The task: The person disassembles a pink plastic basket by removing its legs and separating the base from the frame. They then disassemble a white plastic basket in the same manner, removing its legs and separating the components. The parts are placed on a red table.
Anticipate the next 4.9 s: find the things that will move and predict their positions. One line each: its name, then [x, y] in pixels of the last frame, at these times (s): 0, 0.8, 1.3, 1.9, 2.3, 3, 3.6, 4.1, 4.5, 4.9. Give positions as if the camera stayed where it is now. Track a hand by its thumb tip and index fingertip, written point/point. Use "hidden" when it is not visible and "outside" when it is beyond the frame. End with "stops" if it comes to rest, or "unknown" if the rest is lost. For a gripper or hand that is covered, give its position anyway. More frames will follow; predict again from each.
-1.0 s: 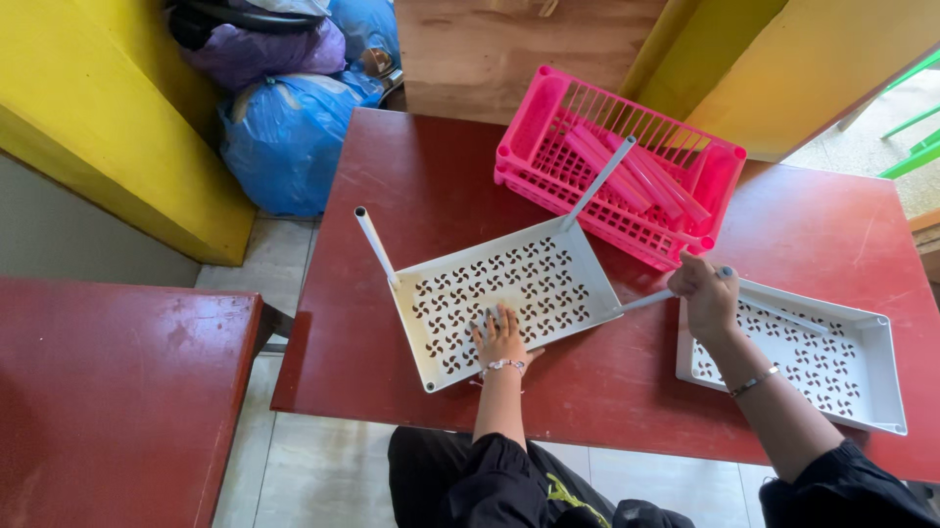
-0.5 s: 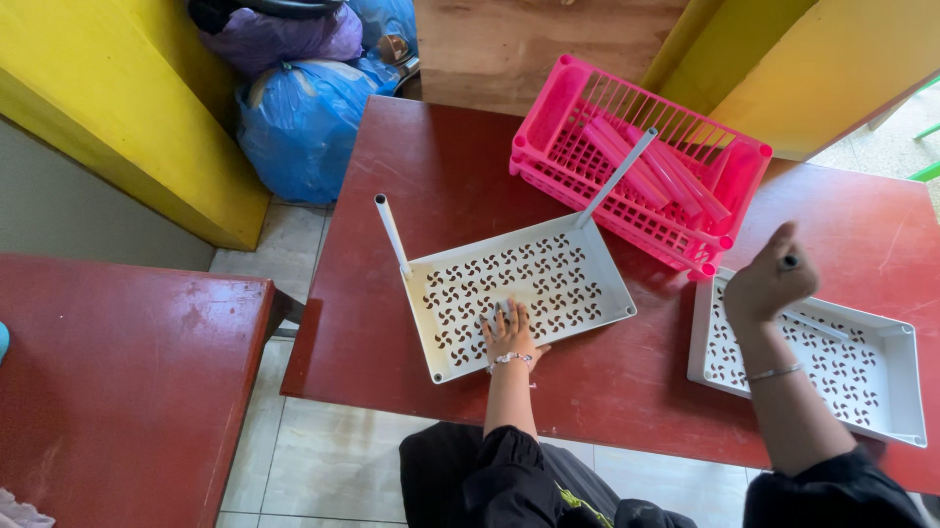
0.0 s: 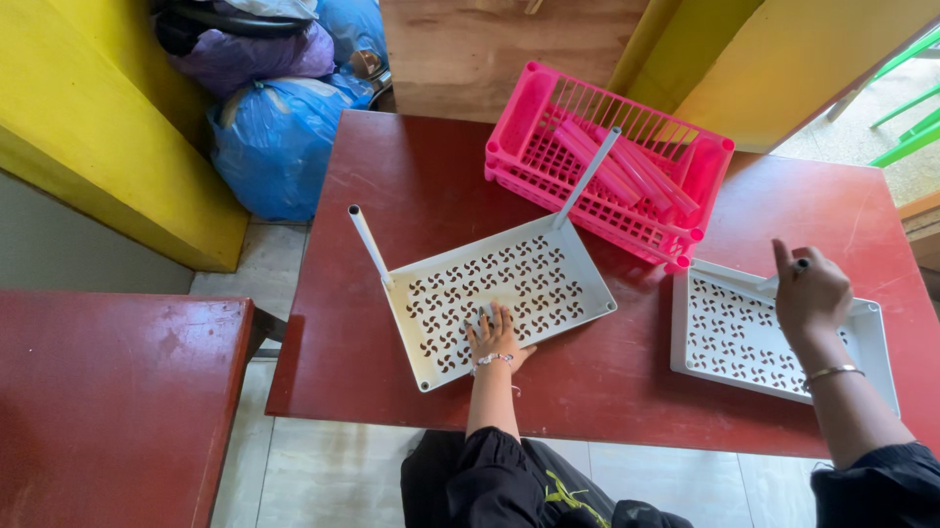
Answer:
white perforated tray: [498, 301] [497, 305] [487, 322] [479, 329] [475, 294] stops
white plastic leg tube: [778, 277] [747, 280] stops
white plastic leg tube: [586, 177] [586, 177] [586, 177] [582, 255] [576, 201] [605, 219] [598, 225] [600, 233] [734, 191] [712, 237]
left hand: [536, 347]/[504, 305] [528, 354]/[500, 310] [496, 383]/[494, 331] [530, 339]/[513, 294] unknown
right hand: [776, 249]/[792, 265] [699, 294]/[736, 259] [597, 237]/[643, 184] [636, 214]/[634, 228] [612, 199]/[616, 227] [649, 202]/[651, 239] [642, 197]/[641, 235] [634, 217]/[650, 250] [829, 136]/[804, 178] [721, 209]/[721, 227]

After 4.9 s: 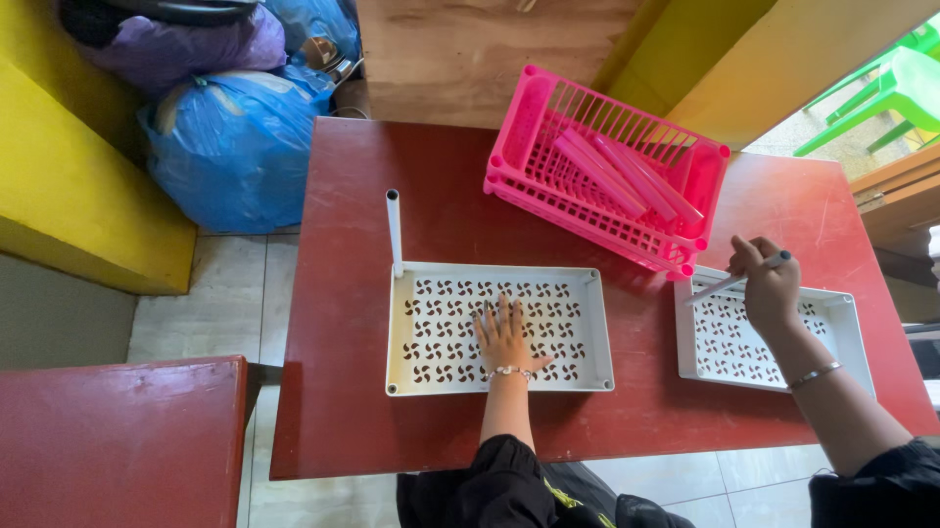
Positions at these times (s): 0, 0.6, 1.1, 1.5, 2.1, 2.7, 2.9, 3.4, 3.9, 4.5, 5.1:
white plastic leg tube: [737, 279] [730, 300] [713, 312] [701, 317] [706, 351] stops
white plastic leg tube: [395, 233] [395, 233] [395, 233] [395, 233] [395, 233] [395, 233] [395, 233] [395, 233] [300, 236] stops
left hand: [554, 361]/[515, 297] [727, 295]/[688, 281] [677, 317]/[671, 310] [648, 319]/[649, 320] [655, 359]/[650, 317] [555, 338]/[536, 290] [507, 336]/[480, 290] [376, 312]/[389, 273] [343, 271]/[337, 252] [340, 269]/[329, 266] [327, 301]/[327, 273]
right hand: [738, 241]/[736, 260] [689, 305]/[696, 300] [680, 321]/[688, 295] [685, 342]/[716, 303] [687, 336]/[713, 304] [650, 316]/[681, 272] [617, 299]/[648, 250] [483, 366]/[493, 299] [468, 394]/[481, 324] stops

